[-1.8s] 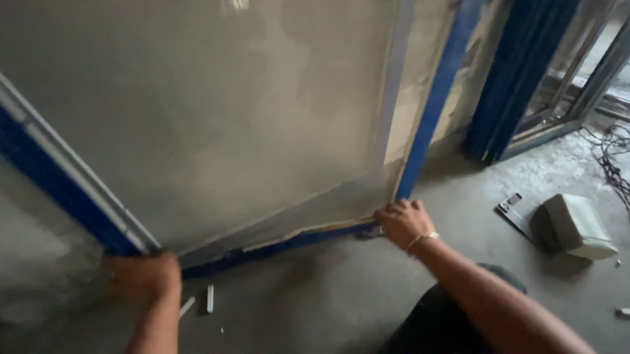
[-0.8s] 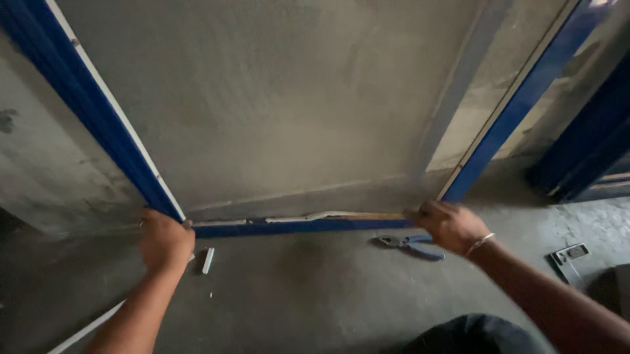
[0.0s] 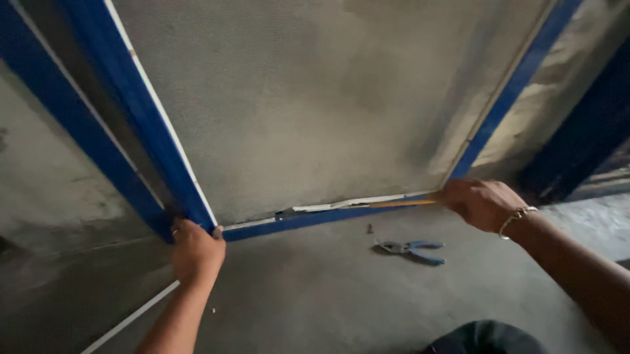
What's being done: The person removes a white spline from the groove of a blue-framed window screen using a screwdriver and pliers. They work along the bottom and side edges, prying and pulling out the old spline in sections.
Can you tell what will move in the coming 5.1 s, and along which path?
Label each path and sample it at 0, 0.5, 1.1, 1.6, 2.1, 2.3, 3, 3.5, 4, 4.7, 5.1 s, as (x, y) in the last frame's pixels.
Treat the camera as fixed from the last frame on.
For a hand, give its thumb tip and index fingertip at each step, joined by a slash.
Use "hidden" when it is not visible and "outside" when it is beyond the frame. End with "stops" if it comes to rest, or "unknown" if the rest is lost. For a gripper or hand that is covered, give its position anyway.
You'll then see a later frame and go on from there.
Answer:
blue-framed window screen: (330, 103) (325, 99) (316, 94) (306, 93) (281, 95) (275, 102) (276, 113) (276, 116) (265, 113) (275, 121) (268, 120)
yellow screwdriver with green handle: (418, 203) (407, 204) (502, 194) (475, 185) (447, 185) (444, 184) (446, 185) (443, 184) (436, 186) (439, 187) (433, 186)
short white spline piece with hole: (313, 207) (313, 207) (313, 207) (312, 210) (288, 206) (280, 206) (286, 198) (345, 140) (286, 245) (301, 271) (301, 271)
bent white spline piece: (366, 201) (366, 201) (366, 201) (366, 201) (366, 201) (366, 201) (347, 206) (372, 178) (354, 184) (335, 200) (373, 183)
left hand: (220, 228)/(177, 216) (216, 232)/(169, 223) (226, 229)/(196, 237) (298, 207)/(296, 210) (287, 195)/(259, 196) (279, 206)/(269, 214) (288, 199)/(283, 206) (347, 147)/(348, 150) (339, 218)/(329, 229) (340, 199)/(339, 211) (373, 192)/(365, 189)
right hand: (450, 203)/(434, 192) (437, 208)/(422, 199) (494, 213)/(494, 205) (447, 199)/(456, 182) (427, 202)/(430, 186) (422, 203)/(425, 187) (423, 207)/(432, 188) (421, 206)/(430, 188) (412, 207)/(420, 191) (410, 198)/(422, 190) (405, 200)/(417, 193)

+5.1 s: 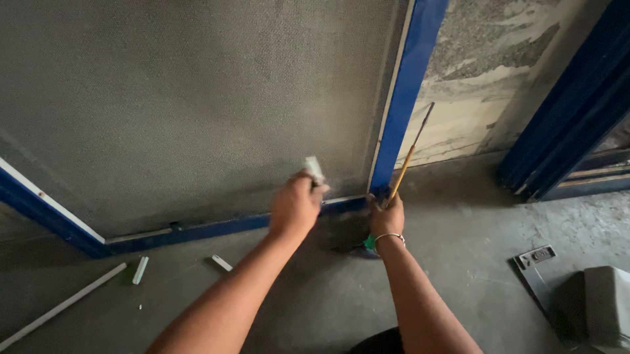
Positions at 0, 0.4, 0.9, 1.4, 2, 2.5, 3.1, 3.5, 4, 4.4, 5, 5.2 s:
blue-framed window screen: (207, 108) (201, 106) (201, 103) (202, 106) (201, 103) (201, 103) (214, 124) (213, 122) (215, 125) (211, 119) (206, 111) (205, 108)
yellow screwdriver with green handle: (400, 180) (400, 178) (398, 177) (396, 178) (424, 191) (316, 221) (242, 224) (241, 220) (240, 222) (252, 219) (249, 208) (255, 215)
bent white spline piece: (316, 177) (277, 202) (339, 182) (367, 201) (194, 311) stops
left hand: (322, 186)/(315, 182) (283, 193)/(281, 197) (338, 187)/(339, 183) (364, 202)/(362, 197) (189, 284)/(170, 284) (265, 259)/(259, 245) (212, 235)/(206, 225) (214, 228)/(209, 218) (200, 234)/(201, 218) (210, 232)/(209, 219) (211, 214)/(213, 200) (217, 226)/(218, 210)
right hand: (369, 195)/(383, 187) (369, 195)/(388, 187) (368, 195)/(385, 189) (370, 198)/(381, 192) (400, 189)/(397, 193) (298, 225)/(293, 227) (380, 189)/(385, 186) (380, 188)/(385, 180) (379, 188)/(384, 181) (379, 187)/(389, 177) (376, 187)/(388, 177) (375, 186)/(384, 178)

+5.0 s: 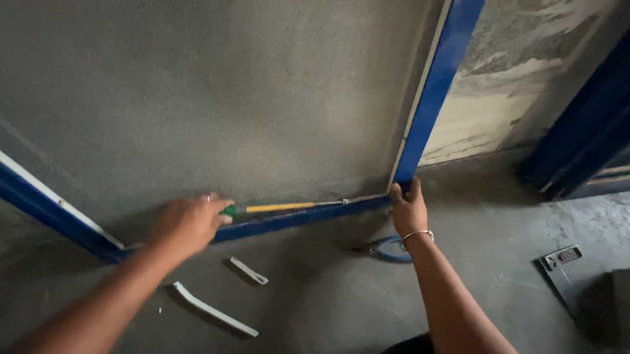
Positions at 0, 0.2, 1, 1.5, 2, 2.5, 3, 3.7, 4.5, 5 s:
blue-framed window screen: (222, 108) (222, 106) (226, 99) (209, 88) (201, 89) (202, 89) (203, 99) (185, 95) (185, 95) (210, 106)
yellow screwdriver with green handle: (268, 207) (272, 213) (278, 211) (328, 155) (277, 198) (282, 230) (313, 277) (242, 296) (275, 220) (279, 221)
short straight white spline piece: (366, 198) (366, 198) (366, 196) (378, 190) (363, 193) (357, 195) (362, 202) (445, 216) outside outside
left hand: (230, 214)/(232, 199) (234, 225)/(235, 209) (243, 223)/(242, 211) (295, 136)/(293, 139) (238, 214)/(241, 204) (250, 253)/(246, 239) (293, 310)/(291, 295) (198, 326)/(199, 302) (180, 287)/(173, 261) (152, 241)/(137, 240)
right hand: (394, 185)/(405, 174) (392, 184)/(401, 176) (392, 185)/(402, 177) (383, 185)/(393, 178) (382, 183)/(395, 175) (384, 182)/(397, 174) (383, 182)/(396, 172) (436, 193)/(435, 197) (269, 257)/(269, 251) (299, 226)/(302, 217)

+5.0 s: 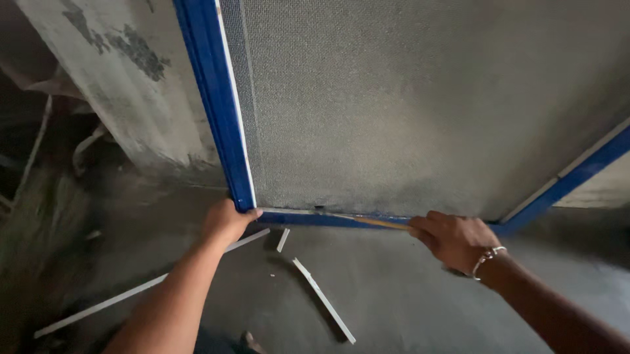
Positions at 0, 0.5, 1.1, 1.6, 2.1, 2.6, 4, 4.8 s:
blue-framed window screen: (404, 108) (396, 112) (394, 106) (401, 103) (401, 109) (410, 100) (398, 95) (395, 98)
yellow screwdriver with green handle: (392, 225) (388, 218) (383, 214) (376, 220) (380, 223) (383, 215) (370, 210) (371, 206)
left hand: (260, 212)/(243, 207) (260, 214)/(243, 208) (256, 219)/(237, 205) (259, 218)/(242, 214) (261, 218)/(246, 208) (282, 220)/(251, 203) (362, 262)/(362, 223) (367, 254)/(364, 215)
right hand: (417, 237)/(414, 227) (417, 225)/(404, 215) (405, 220)/(399, 212) (398, 224)/(389, 215) (403, 226)/(399, 225) (403, 220)/(398, 212) (388, 215)/(388, 209) (389, 208)/(384, 204)

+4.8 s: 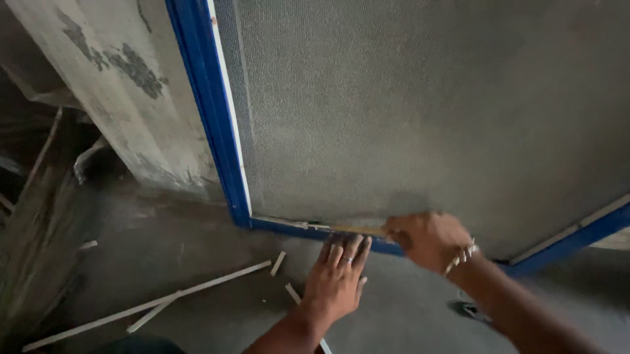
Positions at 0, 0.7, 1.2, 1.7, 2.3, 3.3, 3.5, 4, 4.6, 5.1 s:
blue-framed window screen: (404, 118) (407, 116) (410, 112) (425, 120) (443, 121) (450, 127) (443, 127) (421, 136) (418, 138) (431, 128)
yellow screwdriver with green handle: (372, 231) (359, 221) (363, 235) (370, 231) (398, 233) (456, 259) (442, 254) (435, 256) (426, 251) (427, 243)
left hand: (366, 280)/(364, 239) (375, 284)/(369, 239) (372, 286)/(366, 239) (370, 283)/(373, 236) (376, 290)/(386, 239) (323, 273)/(309, 264) (275, 242)/(253, 232) (278, 237)/(258, 228) stops
right hand: (390, 234)/(386, 230) (380, 223)/(380, 221) (389, 241)/(379, 232) (398, 243)/(386, 228) (441, 255)/(418, 228) (500, 282)/(484, 259) (478, 275)/(465, 257) (467, 270)/(458, 260) (452, 261)/(447, 252) (459, 253)/(448, 245)

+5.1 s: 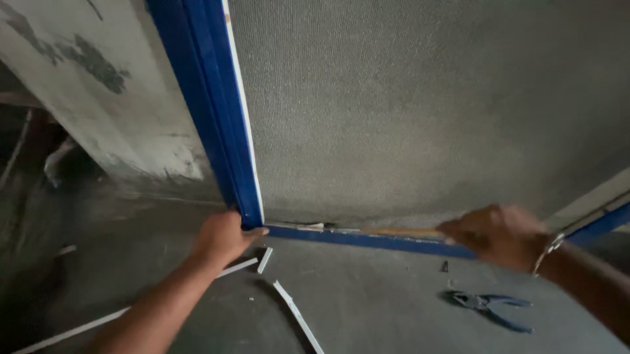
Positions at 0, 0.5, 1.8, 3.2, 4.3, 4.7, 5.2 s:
blue-framed window screen: (418, 113) (408, 104) (411, 105) (424, 104) (435, 98) (463, 96) (469, 94)
yellow screwdriver with green handle: (418, 233) (411, 243) (400, 240) (393, 241) (359, 220) (404, 254) (378, 311)
white spline piece with frayed end: (295, 225) (295, 225) (295, 225) (299, 224) (303, 213) (309, 211) (309, 211)
left hand: (266, 231)/(245, 224) (266, 232)/(242, 230) (268, 231)/(243, 229) (271, 228)/(248, 223) (279, 229)/(254, 224) (286, 228)/(263, 222) (283, 233)/(264, 221)
right hand: (451, 242)/(441, 233) (447, 260)/(428, 245) (434, 258)/(414, 236) (423, 254)/(409, 238) (390, 218)/(407, 229) (438, 265)/(448, 262) (339, 221)/(342, 224)

